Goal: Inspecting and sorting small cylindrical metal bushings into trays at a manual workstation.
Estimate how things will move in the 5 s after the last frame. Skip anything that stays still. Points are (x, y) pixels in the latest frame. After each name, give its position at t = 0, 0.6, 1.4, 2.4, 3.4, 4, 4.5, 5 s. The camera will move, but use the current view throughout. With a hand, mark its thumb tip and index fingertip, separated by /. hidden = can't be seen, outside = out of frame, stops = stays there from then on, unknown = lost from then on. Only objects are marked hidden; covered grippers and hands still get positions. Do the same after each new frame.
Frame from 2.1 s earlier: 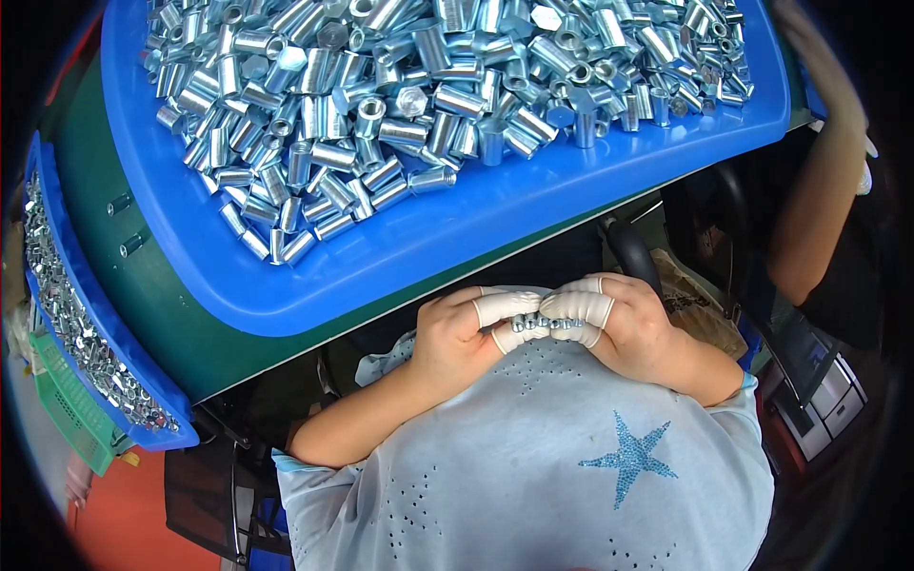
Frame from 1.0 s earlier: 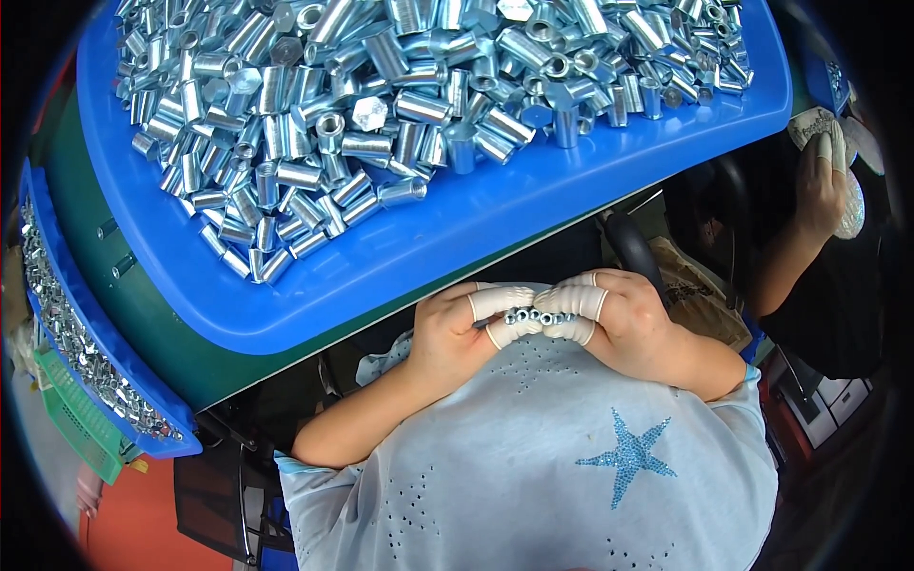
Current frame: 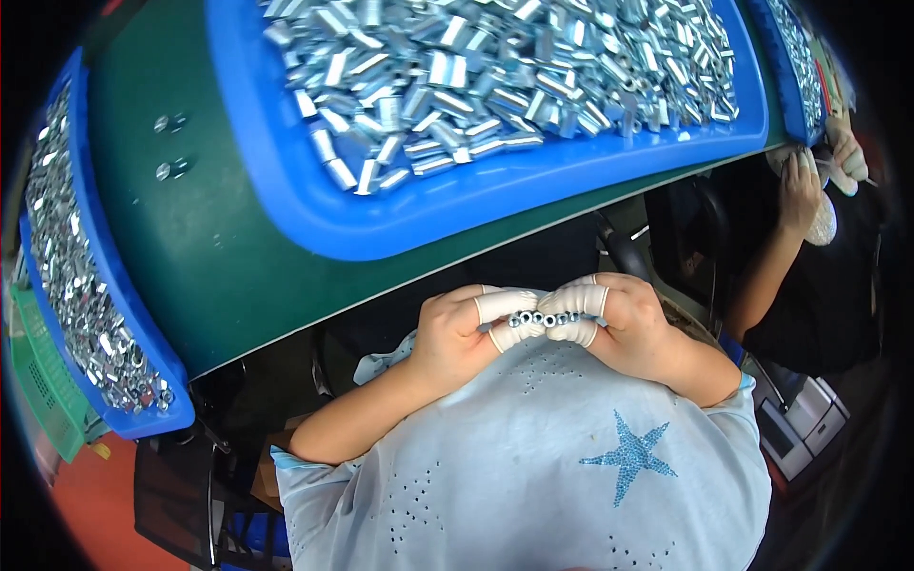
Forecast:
bunch of silver metal bushings: (544, 318) (406, 372) (407, 363) (481, 341) (479, 332) (475, 337) (622, 308) hidden
silver metal bushing: hidden (206, 294) (178, 240) stops
silver metal bushing: hidden hidden hidden hidden hidden hidden (278, 325) (245, 291)
left hand: (531, 330)/(531, 300) (426, 380)/(412, 353) (423, 365)/(409, 338) (481, 350)/(464, 321) (481, 350)/(463, 328) (473, 345)/(457, 326) (310, 317)/(286, 263) (251, 278)/(229, 237)
right hand: (550, 338)/(547, 312) (208, 306)/(168, 302) (423, 379)/(387, 350) (493, 359)/(473, 331) (482, 352)/(469, 327) (481, 348)/(470, 320) (614, 325)/(596, 320) unknown

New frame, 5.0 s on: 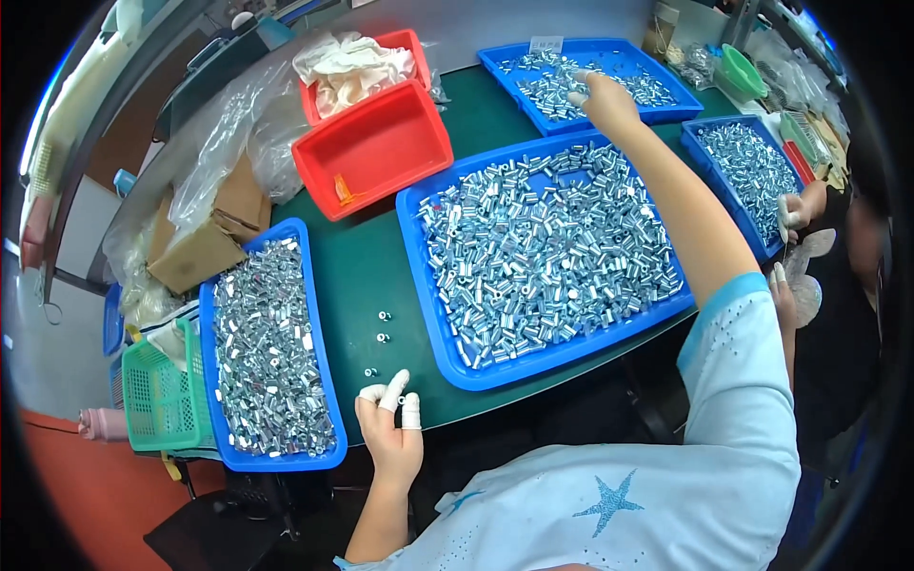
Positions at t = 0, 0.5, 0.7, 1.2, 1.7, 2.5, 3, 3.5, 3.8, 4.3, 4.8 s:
silver metal bushing: (401, 401) (402, 380) (403, 371) stops
left hand: (405, 397)/(401, 373) (408, 378)/(393, 363) (411, 383)/(392, 362) (516, 196)/(520, 185) (533, 176)/(533, 171) (535, 191)/(526, 183) (525, 181)/(519, 175) (525, 187)/(525, 181) (530, 190)/(531, 183) (530, 179)/(532, 164) (540, 183)/(549, 173)
right hand: (568, 85)/(574, 71) (553, 183)/(551, 182) (550, 173)/(546, 176) (563, 190)/(557, 183) (558, 176)/(551, 167) (559, 178)/(555, 177) (558, 183)/(559, 177) (563, 186)/(564, 176) (574, 176)/(567, 171) (571, 168)/(565, 167) (579, 177)/(570, 171)

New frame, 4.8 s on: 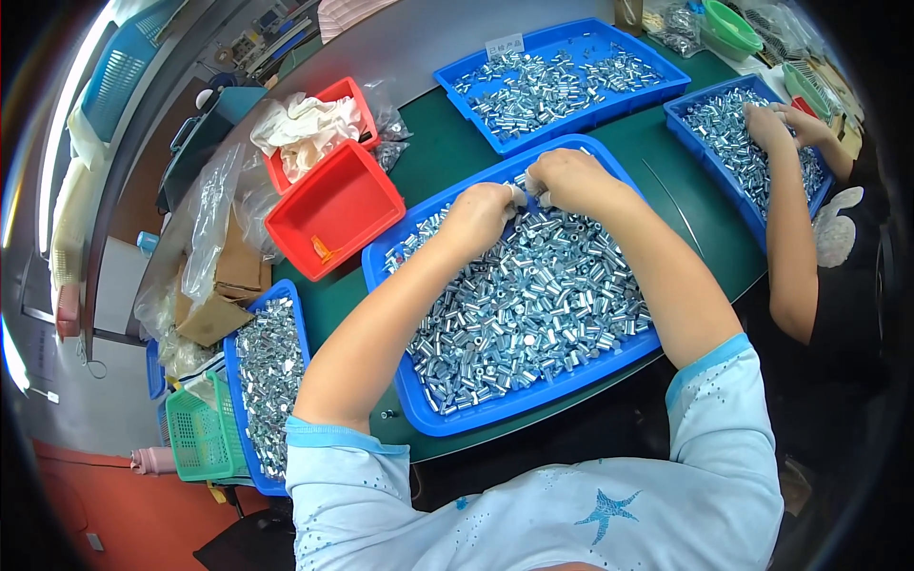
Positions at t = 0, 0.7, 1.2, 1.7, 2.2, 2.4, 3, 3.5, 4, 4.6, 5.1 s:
bunch of silver metal bushings: hidden hidden hidden hidden hidden hidden hidden (432, 230) (389, 345) (403, 366) (440, 377)
left hand: (509, 213)/(518, 200) (504, 206)/(522, 195) (501, 217)/(530, 208) (508, 205)/(519, 195) (499, 201)/(512, 191) (499, 207)/(512, 193) (494, 234)/(491, 216) (449, 238)/(439, 223) (394, 350)/(379, 328) (394, 377)/(392, 359) (431, 389)/(424, 366)
right hand: (551, 198)/(541, 193) (548, 193)/(542, 189) (554, 183)/(548, 178) (551, 190)/(545, 185) (549, 184)/(547, 180) (536, 194)/(531, 190) (542, 190)/(536, 186) (523, 203)/(518, 201) (509, 204)/(511, 205) (498, 204)/(497, 196) (460, 378)/(456, 375)

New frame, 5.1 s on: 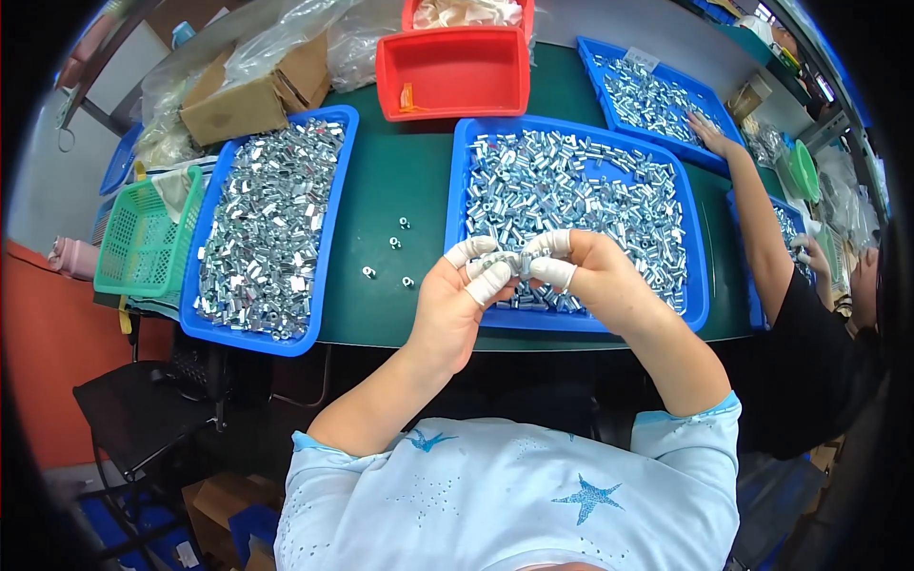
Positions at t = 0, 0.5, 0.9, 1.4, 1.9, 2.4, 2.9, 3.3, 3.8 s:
bunch of silver metal bushings: (511, 263) (529, 358) (524, 398) (517, 409) (520, 418) stops
left hand: (499, 269)/(495, 245) (516, 367)/(504, 335) (513, 407)/(506, 373) (509, 414)/(505, 382) (512, 431)/(509, 395) (513, 433)/(514, 404) stops
right hand: (537, 270)/(527, 268) (541, 371)/(541, 349) (530, 405)/(531, 387) (525, 416)/(526, 397) (527, 423)/(530, 407) (529, 428)/(530, 409) stops

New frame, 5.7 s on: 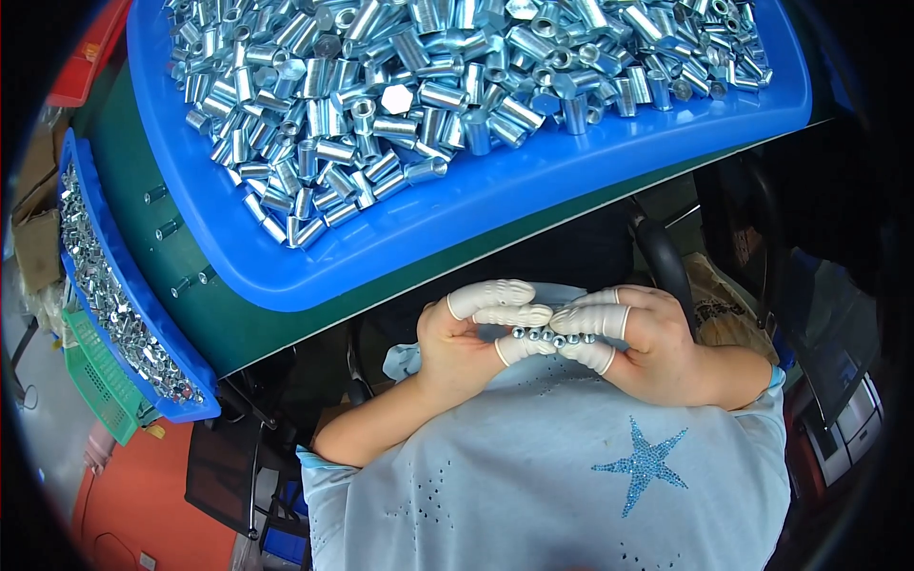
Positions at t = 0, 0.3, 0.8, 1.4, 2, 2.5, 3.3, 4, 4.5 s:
bunch of silver metal bushings: (554, 337) (551, 339) (529, 319) (466, 367) (562, 12) hidden hidden hidden hidden
left hand: (542, 352)/(518, 295) (540, 351)/(519, 292) (522, 341)/(496, 276) (460, 385)/(414, 332) (570, 66)/outside unknown
right hand: (567, 352)/(564, 326) (565, 357)/(562, 332) (543, 336)/(536, 312) (494, 389)/(469, 357) outside unknown

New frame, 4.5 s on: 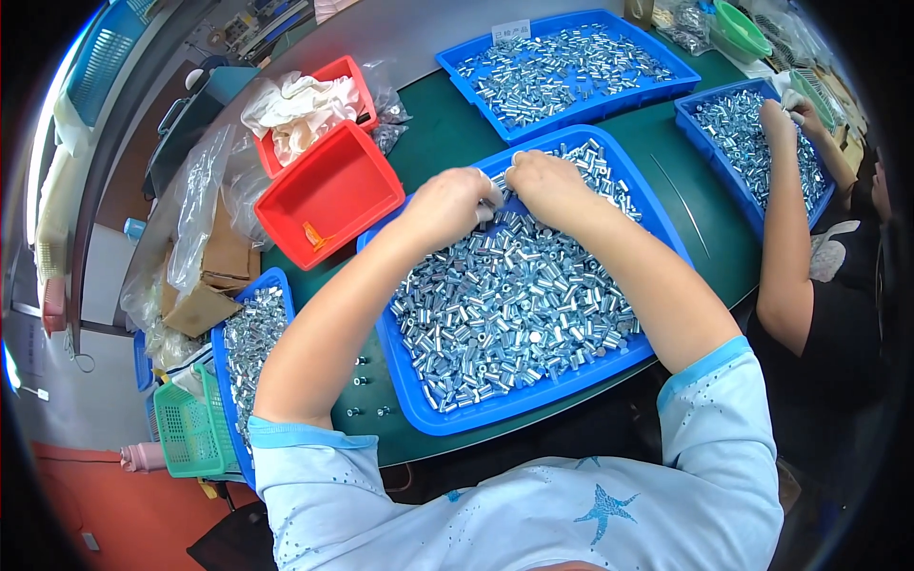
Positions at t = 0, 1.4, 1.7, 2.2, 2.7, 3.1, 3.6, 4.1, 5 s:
bunch of silver metal bushings: hidden hidden hidden hidden (411, 281) (409, 409) (532, 437) (547, 457) (557, 474)
left hand: (486, 209)/(491, 198) (505, 192)/(502, 186) (519, 184)/(518, 177) (513, 198)/(513, 192) (428, 291)/(433, 287) (424, 409)/(430, 398) (527, 442)/(526, 426) (544, 465)/(545, 451) (551, 483)/(558, 464)
right hand: (523, 190)/(516, 186) (540, 184)/(536, 182) (549, 171)/(545, 162) (547, 184)/(534, 183) (536, 180)/(532, 179) (522, 183)/(518, 172) (538, 445)/(533, 427) (552, 463)/(552, 446) (562, 480)/(562, 461)

